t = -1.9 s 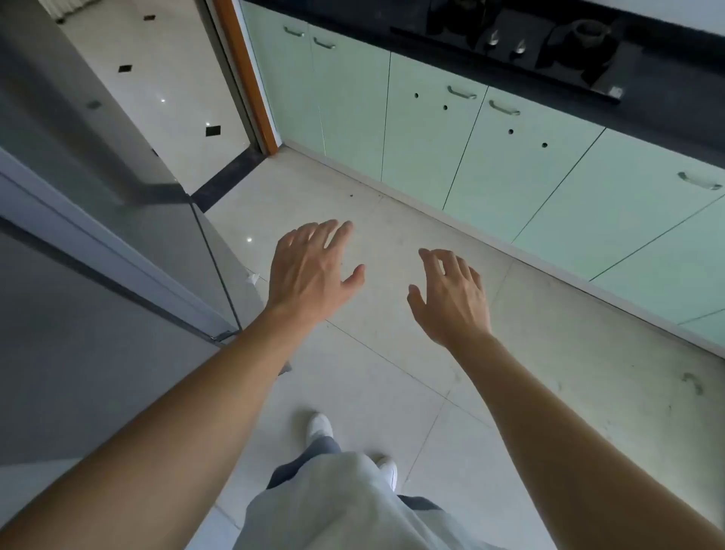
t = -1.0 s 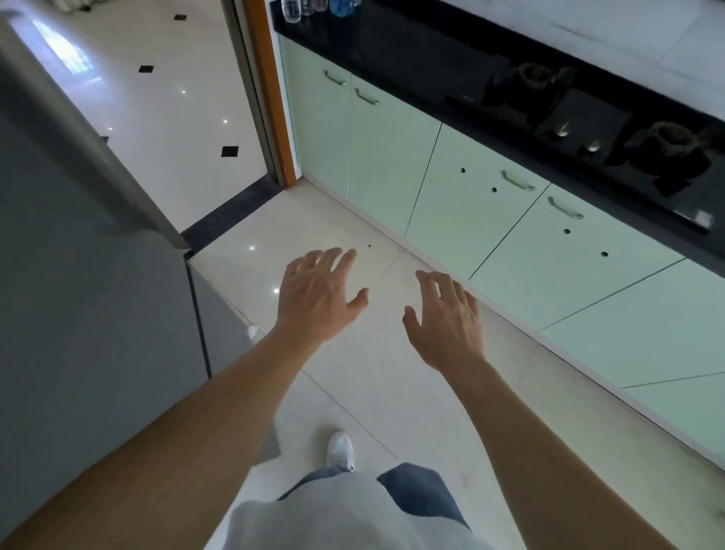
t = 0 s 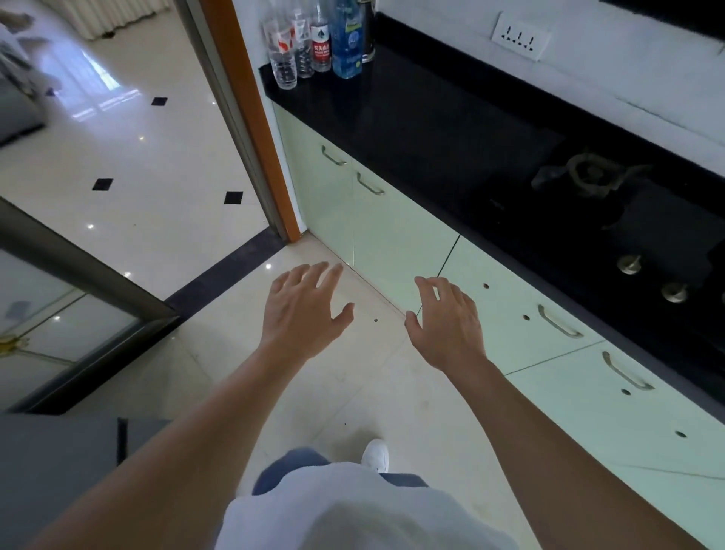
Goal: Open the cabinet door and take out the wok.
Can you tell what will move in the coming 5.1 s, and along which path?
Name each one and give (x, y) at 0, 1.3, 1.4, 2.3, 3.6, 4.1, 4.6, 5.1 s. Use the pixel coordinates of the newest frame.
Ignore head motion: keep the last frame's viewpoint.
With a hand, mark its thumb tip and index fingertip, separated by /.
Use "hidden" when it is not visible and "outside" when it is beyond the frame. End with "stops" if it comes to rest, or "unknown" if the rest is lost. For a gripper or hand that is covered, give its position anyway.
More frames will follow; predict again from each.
mint green left-hinged cabinet door: (319, 185) (319, 185) (319, 185) (326, 197) (281, 187) (281, 183) (273, 186) (264, 183)
mint green right-hinged cabinet door: (394, 235) (394, 235) (394, 235) (403, 249) (391, 277) (400, 284) (403, 291) (414, 306)
left hand: (349, 304)/(334, 266) (297, 157)/(299, 141) (304, 158)/(306, 143) (330, 174)/(339, 159) (236, 186)/(239, 170) (242, 197)/(266, 187) (230, 196)/(244, 179) (223, 191)/(235, 179)
right hand: (413, 316)/(422, 287) (335, 184)/(347, 170) (339, 184)/(351, 171) (346, 197)/(361, 186) (316, 255)/(324, 269) (319, 273)/(340, 254) (311, 277)/(340, 270) (319, 291)/(347, 288)

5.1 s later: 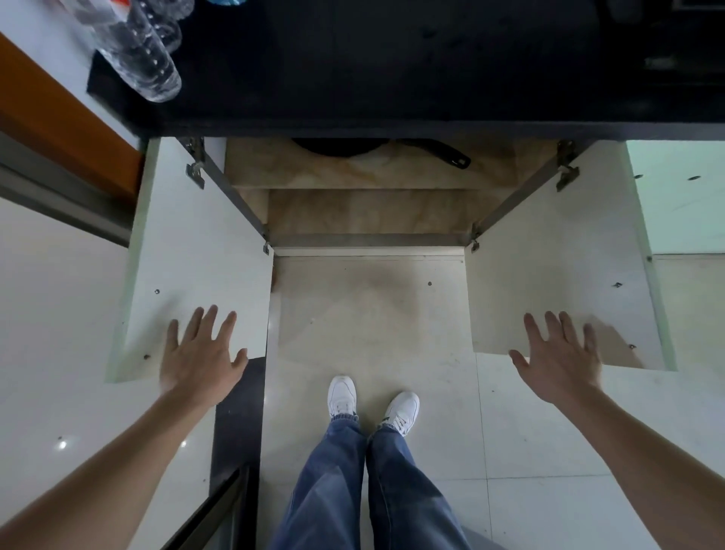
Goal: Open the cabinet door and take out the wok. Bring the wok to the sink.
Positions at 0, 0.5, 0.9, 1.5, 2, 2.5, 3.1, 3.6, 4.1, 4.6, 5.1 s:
black wok: (340, 145) (340, 145) (340, 145) (345, 142) (368, 150) (375, 157) (378, 164) (383, 171) (394, 196) (399, 256) (452, 299)
mint green left-hinged cabinet door: (198, 259) (199, 273) stops
mint green right-hinged cabinet door: (563, 259) (549, 277) stops
left hand: (242, 347)/(228, 310) (361, 276)/(349, 244) (415, 214)/(407, 185) (424, 192)/(421, 158) (412, 191)/(417, 200) (410, 219)/(413, 222) (405, 230)/(407, 227) (409, 239)/(411, 239) (417, 279)/(420, 276) (422, 367)/(424, 363) (459, 469)/(463, 464)
right hand: (514, 350)/(535, 315) (477, 283)/(494, 254) (466, 213)/(479, 188) (441, 162)/(449, 152) (413, 227)/(421, 223) (400, 244)/(401, 245) (388, 252)/(388, 259) (397, 258)/(397, 272) (400, 300)/(401, 318) (400, 391)/(397, 417) (421, 497)/(415, 533)

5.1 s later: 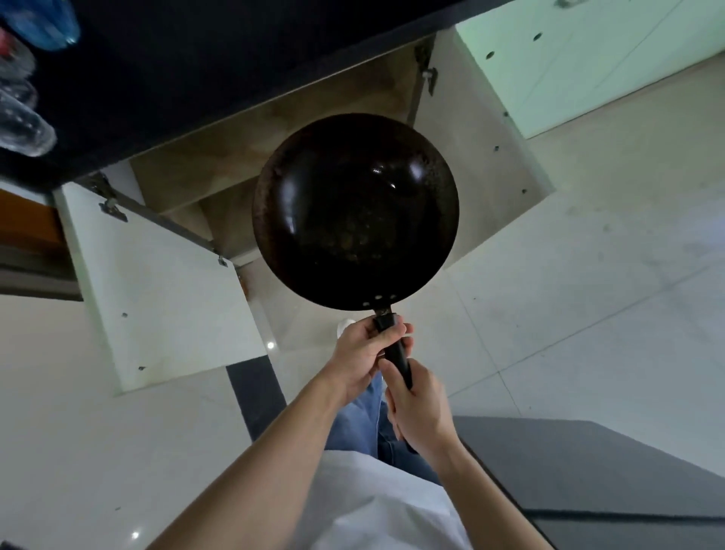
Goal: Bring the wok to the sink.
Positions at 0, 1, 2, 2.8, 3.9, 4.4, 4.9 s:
black wok: (356, 212) outside outside outside outside outside outside
left hand: (403, 330)/(406, 326) (537, 139)/(542, 145) outside outside outside outside outside
right hand: (384, 364)/(388, 389) (471, 174)/(448, 211) outside outside outside outside outside

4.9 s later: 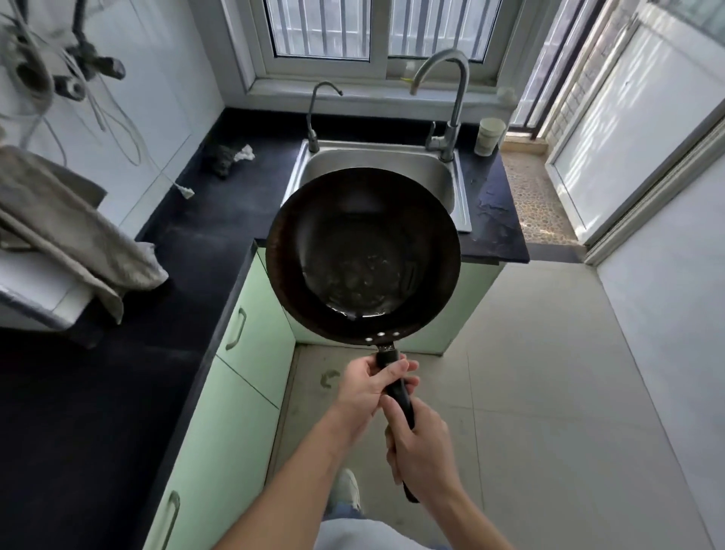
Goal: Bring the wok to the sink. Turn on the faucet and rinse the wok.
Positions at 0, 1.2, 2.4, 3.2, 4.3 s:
black wok: (364, 256) (382, 148) (380, 166) (383, 166) (389, 163)
left hand: (405, 368)/(405, 364) (409, 209)/(410, 212) (394, 216)/(398, 224) (393, 218)/(397, 228) (394, 217)/(399, 220)
right hand: (384, 399)/(390, 429) (398, 221)/(398, 234) (386, 228)/(380, 236) (387, 230)/(378, 235) (423, 137)/(437, 121)

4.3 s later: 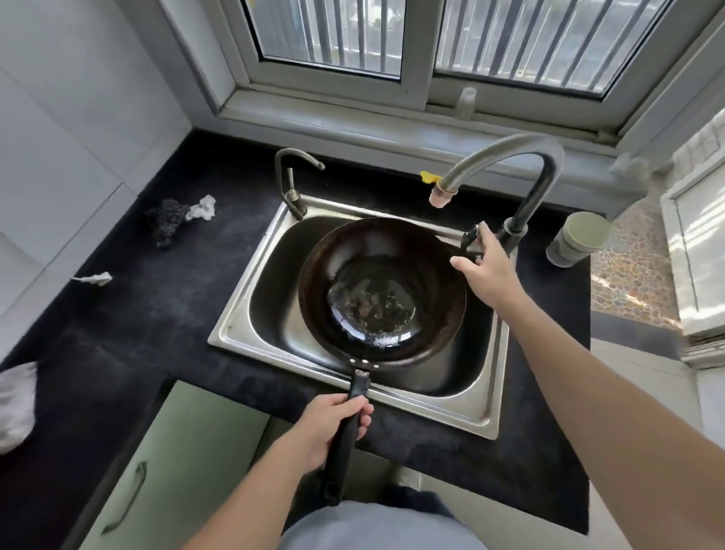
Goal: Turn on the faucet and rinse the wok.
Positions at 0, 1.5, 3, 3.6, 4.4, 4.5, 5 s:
black wok: (382, 293) (380, 294) (362, 295) (362, 296) (364, 302) (360, 301) (374, 304)
metal faucet lever: (470, 238) (453, 235) (467, 241) stops
left hand: (364, 404)/(372, 413) (365, 405)/(372, 410) (365, 412)/(371, 416) (376, 421)/(376, 423) (368, 421)/(374, 426) (372, 424)/(375, 427) (378, 418)/(377, 423)
right hand: (449, 261)/(484, 224) (447, 272)/(466, 228) (338, 421)/(328, 439) (346, 433)/(342, 451) (340, 439)/(336, 460) (343, 439)/(341, 462) (346, 433)/(342, 453)

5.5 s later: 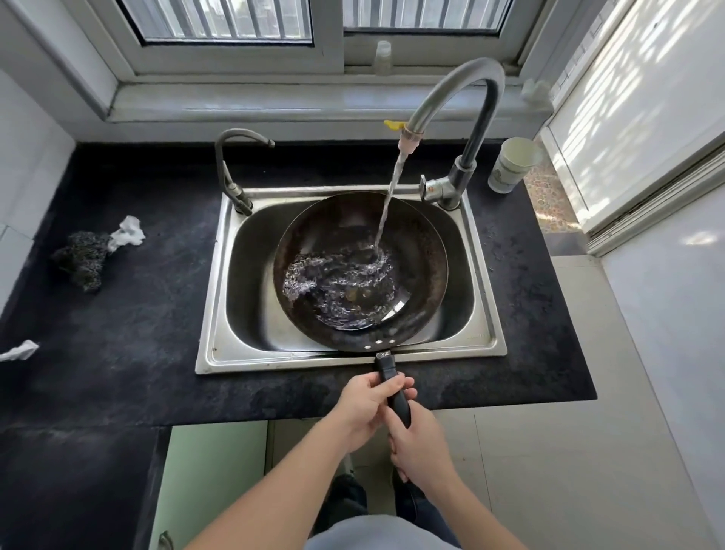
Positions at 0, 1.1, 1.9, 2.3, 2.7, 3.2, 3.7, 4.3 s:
black wok: (360, 272) (355, 266) (352, 264) (338, 269) (359, 273) (343, 273) (331, 269) (366, 272)
left hand: (403, 382)/(409, 383) (397, 370)/(403, 376) (405, 367)/(412, 373) (393, 367)/(399, 373) (416, 374)/(420, 379) (397, 374)/(403, 380) (388, 370)/(392, 379) (417, 373)/(425, 379)
right hand: (383, 410)/(385, 430) (379, 395)/(378, 417) (387, 390)/(393, 409) (376, 394)/(380, 412) (396, 397)/(401, 415) (380, 398)/(381, 412) (372, 394)/(372, 409) (402, 396)/(402, 404)

